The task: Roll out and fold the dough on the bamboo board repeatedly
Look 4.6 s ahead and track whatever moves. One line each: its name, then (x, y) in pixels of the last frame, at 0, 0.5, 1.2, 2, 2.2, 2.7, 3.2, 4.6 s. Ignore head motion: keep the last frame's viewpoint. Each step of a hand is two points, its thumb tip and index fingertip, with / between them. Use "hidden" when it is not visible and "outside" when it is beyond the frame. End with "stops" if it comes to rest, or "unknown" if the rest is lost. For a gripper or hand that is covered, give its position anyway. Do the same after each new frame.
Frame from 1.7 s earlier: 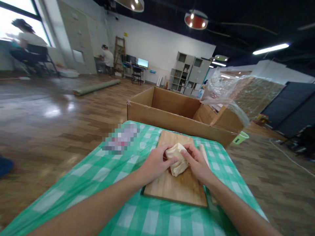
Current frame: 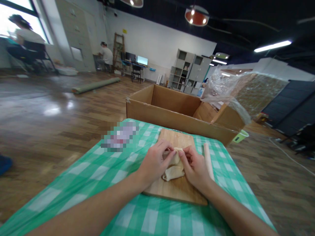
pale folded dough: (174, 165) (173, 167) (174, 169) (178, 161) (178, 163) (178, 162) (178, 163) (180, 168)
left hand: (175, 152)/(174, 154) (171, 148)/(171, 151) (178, 152)/(175, 151) (180, 153)/(177, 152) (180, 153)/(175, 153) (180, 152)/(177, 153) (181, 151)/(180, 153) (186, 159)/(185, 162)
right hand: (179, 154)/(179, 156) (176, 155)/(174, 155) (175, 156)/(172, 155) (186, 148)/(181, 157) (184, 149)/(182, 158) (180, 154)/(177, 152) (182, 150)/(178, 155) (183, 152)/(180, 155)

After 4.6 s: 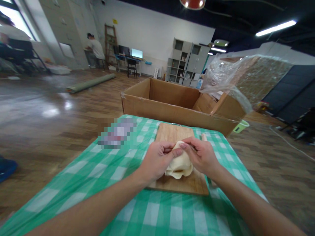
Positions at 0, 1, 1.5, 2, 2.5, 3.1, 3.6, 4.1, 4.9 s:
pale folded dough: (179, 161) (177, 159) (178, 165) (179, 168) (176, 161) (176, 165) stops
left hand: (185, 152)/(184, 155) (178, 143)/(178, 141) (179, 146)/(183, 149) (179, 149)/(180, 151) (174, 143)/(175, 144) (177, 145)/(180, 144) (176, 145)/(179, 149) (176, 146)/(178, 146) (179, 146)/(181, 142)
right hand: (181, 146)/(179, 149) (180, 147)/(181, 153) (180, 148)/(185, 157) (180, 149)/(183, 155) (180, 148)/(183, 156) (181, 148)/(181, 155) (179, 150)/(180, 157) (180, 151)/(181, 155) (182, 147)/(181, 152)

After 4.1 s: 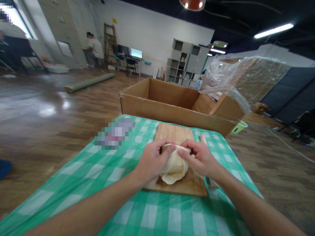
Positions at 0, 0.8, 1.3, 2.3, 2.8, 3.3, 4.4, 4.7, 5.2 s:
left hand: (175, 147)/(177, 147) (178, 146)/(180, 143) (177, 147)/(177, 151) (178, 151)/(179, 154) (175, 149)/(179, 154) (170, 144)/(168, 157) (186, 159)/(175, 144) (181, 151)/(175, 143) (184, 157)/(176, 143)
right hand: (179, 152)/(180, 156) (181, 148)/(180, 153) (179, 149)/(179, 146) (178, 152)/(179, 158) (177, 152)/(176, 148) (179, 148)/(176, 152) (178, 147)/(181, 158) (178, 147)/(178, 150) (180, 149)/(177, 150)

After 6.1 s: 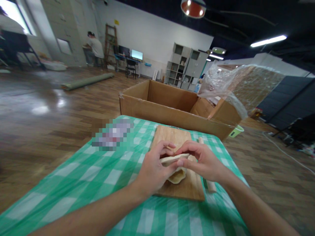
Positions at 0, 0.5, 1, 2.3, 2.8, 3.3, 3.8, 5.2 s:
pale folded dough: (176, 168) (181, 157) (180, 164) (175, 158) (179, 159) (180, 165) (181, 166) (178, 173)
left hand: (184, 161)/(176, 150) (181, 155)/(178, 148) (176, 157)/(184, 150) (175, 152)/(174, 151) (170, 144)/(177, 149) (180, 158)/(178, 157) (180, 157)/(178, 158) (174, 152)/(170, 162)
right hand: (178, 162)/(175, 158) (188, 139)/(190, 145) (178, 152)/(174, 149) (180, 150)/(175, 148) (186, 149)/(180, 149) (182, 157)/(179, 152) (183, 156)/(178, 155) (183, 162)/(175, 168)

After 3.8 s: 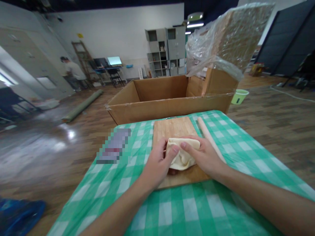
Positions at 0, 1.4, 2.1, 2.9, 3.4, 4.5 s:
pale folded dough: (182, 154) (180, 162) (179, 162) (181, 160) (183, 158) (187, 162)
left hand: (178, 146)/(178, 146) (170, 143)/(170, 154) (178, 149)/(177, 152) (182, 151)/(182, 151) (180, 148)/(183, 147) (185, 153)/(186, 156)
right hand: (179, 144)/(177, 144) (181, 150)/(177, 158) (183, 147)/(179, 149) (182, 153)/(177, 151) (182, 150)/(178, 146) (180, 152)/(180, 152)

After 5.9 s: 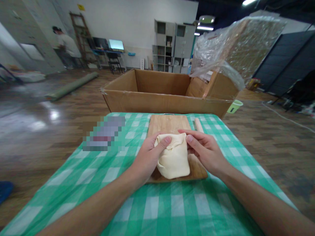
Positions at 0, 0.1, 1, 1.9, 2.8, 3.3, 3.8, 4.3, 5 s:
pale folded dough: (173, 156) (173, 157) (174, 156) (179, 153) (173, 153) (176, 159) (178, 159) (182, 159) (180, 156)
left hand: (172, 137)/(173, 139) (173, 138)/(174, 140) (175, 141)/(175, 145) (180, 147)/(179, 143) (171, 137)/(170, 140) (175, 143)/(177, 145) (175, 142)/(178, 142) (182, 148)/(182, 149) (177, 144)/(182, 147)
right hand: (186, 138)/(177, 133) (186, 139)/(178, 135) (183, 139)/(176, 137) (182, 140)/(179, 135) (183, 143)/(176, 139) (180, 144)/(175, 140) (181, 144)/(176, 141) (185, 138)/(182, 137) (186, 135)/(186, 140)

